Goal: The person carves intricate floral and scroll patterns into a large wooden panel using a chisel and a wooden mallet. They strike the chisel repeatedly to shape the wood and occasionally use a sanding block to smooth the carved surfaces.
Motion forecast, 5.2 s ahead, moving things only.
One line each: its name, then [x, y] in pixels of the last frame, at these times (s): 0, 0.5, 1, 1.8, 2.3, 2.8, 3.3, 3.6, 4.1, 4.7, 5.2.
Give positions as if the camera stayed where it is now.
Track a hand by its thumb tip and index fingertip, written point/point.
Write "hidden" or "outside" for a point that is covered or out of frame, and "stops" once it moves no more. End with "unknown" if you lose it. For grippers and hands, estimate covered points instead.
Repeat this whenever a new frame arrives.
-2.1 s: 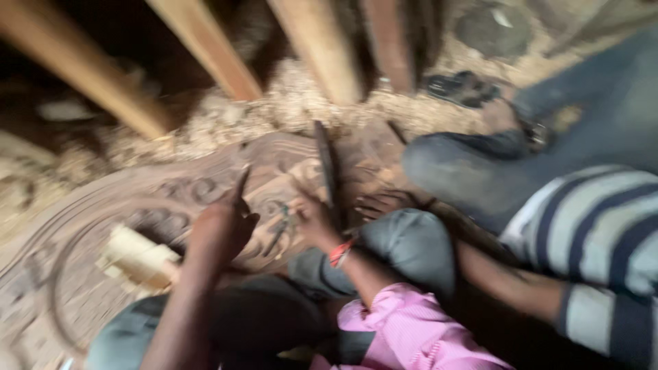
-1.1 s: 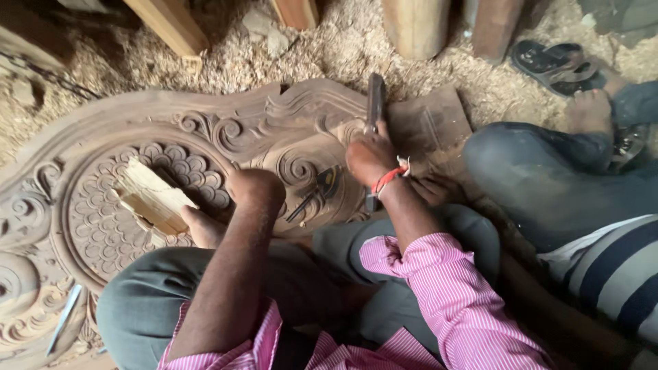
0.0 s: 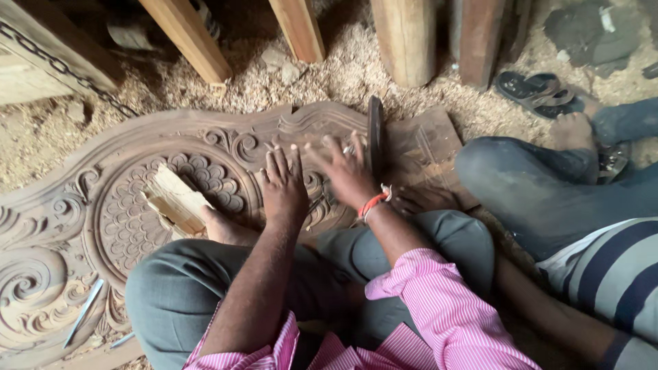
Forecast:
blue and yellow sandpaper piece: hidden hidden hidden [354, 173] [300, 157] [234, 139] [231, 127] [229, 128] [230, 112] [241, 126] [238, 140]
small dark chisel: [314, 202] hidden hidden [325, 224] hidden hidden hidden hidden hidden [157, 175] [157, 175]
left hand: [308, 192]/[291, 147] [308, 194]/[305, 180] [321, 198]/[318, 196] [324, 226]/[317, 223] [311, 141]/[311, 119] [283, 114]/[281, 86] [297, 134]/[290, 100] [310, 137]/[304, 104] [295, 121]/[287, 91] [296, 129]/[289, 101] [293, 123]/[295, 100]
right hand: [340, 172]/[315, 147] [321, 164]/[306, 155] [325, 156]/[320, 144] [358, 184]/[356, 167] [295, 159]/[307, 154] [228, 133]/[231, 128] [230, 134]/[234, 131] [227, 131]/[230, 128] [232, 122]/[237, 122] [241, 130]/[247, 127] [236, 140]/[235, 134]

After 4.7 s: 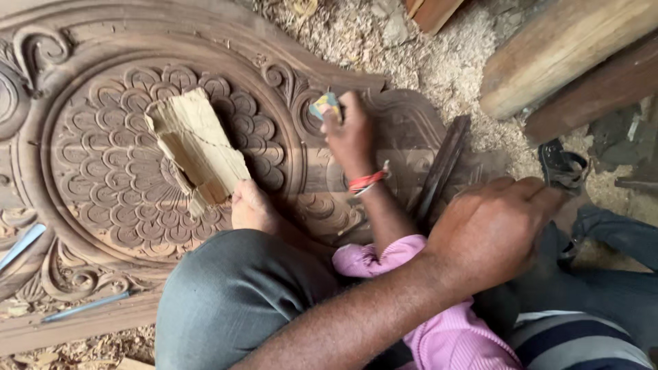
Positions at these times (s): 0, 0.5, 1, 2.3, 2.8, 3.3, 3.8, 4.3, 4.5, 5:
blue and yellow sandpaper piece: [325, 106] [317, 124] [334, 135] [333, 129] [342, 108] [331, 140] [349, 136] [339, 131] [349, 145] [358, 135]
left hand: [524, 243]/[545, 213] [529, 238]/[554, 217] [530, 238]/[547, 223] [535, 238]/[554, 221] [532, 241]/[549, 225] [528, 240]/[545, 225] [528, 237]/[544, 222] [529, 240]/[547, 226] [525, 243]/[538, 230] [528, 244]/[541, 231]
right hand: [327, 114]/[336, 115] [319, 126]/[325, 119] [335, 133]/[338, 127] [333, 124]/[339, 120] [343, 111]/[350, 111] [335, 129]/[344, 127] [355, 146]/[352, 125] [350, 146]/[348, 120] [353, 152]/[356, 128] [361, 134]/[362, 121]

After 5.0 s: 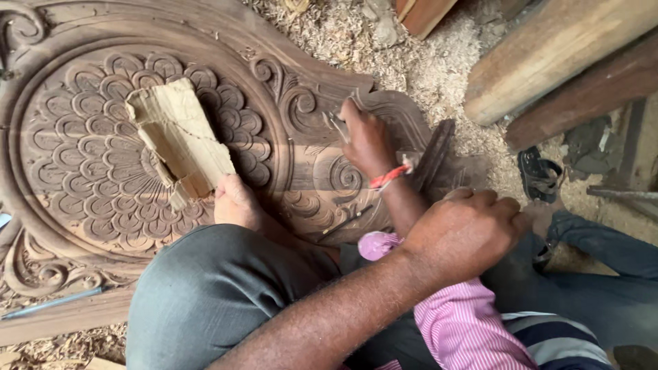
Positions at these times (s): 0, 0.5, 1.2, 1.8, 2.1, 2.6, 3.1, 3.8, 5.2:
blue and yellow sandpaper piece: [338, 125] [352, 124] [358, 129] [373, 151] [405, 162] [435, 230] [427, 179] [403, 143] [435, 182]
left hand: [504, 233]/[516, 220] [496, 235]/[508, 222] [486, 245]/[492, 235] [476, 245]/[479, 238] [461, 255]/[461, 236] [449, 242]/[429, 229] [381, 244]/[387, 206] [365, 233]/[363, 200] [367, 232]/[362, 210]
right hand: [342, 124]/[343, 111] [355, 132]/[359, 123] [359, 129]/[362, 124] [384, 153]/[376, 137] [404, 167]/[407, 162] [424, 236]/[417, 230] [427, 180]/[434, 171] [403, 143]/[412, 135] [435, 180]/[446, 172]

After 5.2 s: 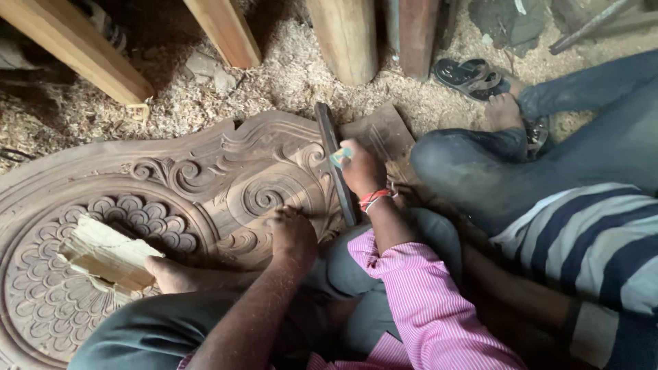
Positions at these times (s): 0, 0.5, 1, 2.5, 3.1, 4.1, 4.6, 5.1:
blue and yellow sandpaper piece: [341, 157] [373, 146] [327, 158] [326, 181] [328, 177] [345, 149] [337, 152] [336, 151]
dark wooden mallet stick: [335, 164] [340, 146] [259, 165] [245, 177] [240, 179] [238, 172] stops
left hand: [307, 235]/[297, 220] [374, 191]/[332, 171] [279, 203]/[258, 191] [261, 213]/[255, 218] [261, 214]/[254, 217] [284, 206]/[230, 181] [262, 209]/[228, 182] [269, 210]/[228, 183]
right hand: [340, 156]/[344, 143] [373, 141]/[373, 138] [328, 161]/[334, 147] [336, 184]/[322, 164] [334, 182]/[325, 171] [347, 152]/[347, 141] [341, 156]/[332, 140] [343, 155]/[332, 143]

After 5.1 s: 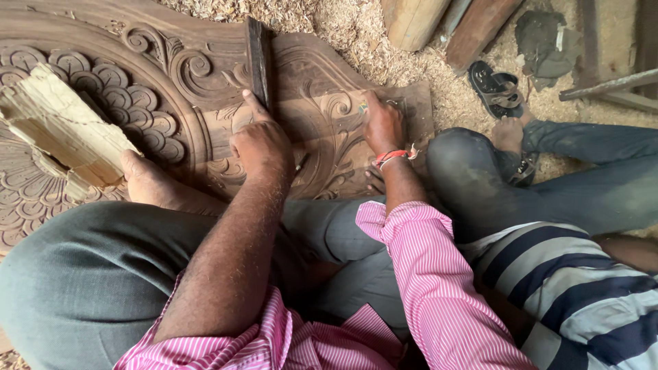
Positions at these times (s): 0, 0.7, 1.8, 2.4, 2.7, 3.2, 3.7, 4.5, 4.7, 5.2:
blue and yellow sandpaper piece: [365, 107] [394, 108] [387, 119] [387, 110] [387, 112] [371, 128] [373, 124] [363, 135] [369, 134] [338, 123]
dark wooden mallet stick: [260, 82] [266, 75] [276, 77] [282, 70] [274, 68] [282, 68] [279, 60] [285, 88] stops
left hand: [277, 142]/[243, 91] [282, 128]/[255, 113] [301, 136]/[261, 131] [292, 134]/[262, 120] [285, 133]/[258, 115] [289, 136]/[260, 122] [272, 127]/[260, 122] [318, 170]/[331, 139] [321, 167]/[333, 138] [332, 153]/[340, 116]
right hand: [370, 114]/[365, 96] [393, 108]/[400, 98] [386, 121]/[388, 111] [378, 114]/[383, 112] [382, 113]/[383, 110] [361, 132]/[370, 123] [363, 129]/[374, 121] [358, 140]/[369, 130] [361, 141]/[372, 130] [332, 126]/[344, 117]

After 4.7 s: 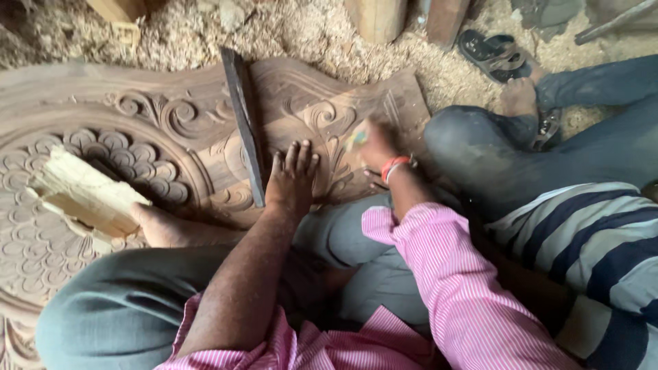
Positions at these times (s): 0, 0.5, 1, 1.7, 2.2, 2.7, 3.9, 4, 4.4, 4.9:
blue and yellow sandpaper piece: [358, 138] [319, 137] [300, 127] [304, 125] [306, 119] [301, 120] hidden hidden [295, 125] [300, 116]
left hand: [311, 181]/[316, 152] [314, 167]/[311, 131] [313, 171]/[305, 133] [312, 181]/[308, 138] [322, 161]/[310, 127] [324, 157]/[305, 123] [330, 153]/[311, 115] [326, 154]/[310, 116] [335, 173]/[313, 136] [330, 161]/[312, 126]
right hand: [351, 146]/[360, 133] [313, 141]/[323, 130] [300, 133]/[306, 122] [310, 130]/[310, 117] [307, 119]/[311, 110] [305, 124]/[306, 117] [308, 120]/[303, 122] [308, 119]/[303, 122] [309, 123]/[309, 127] [309, 115]/[307, 113]

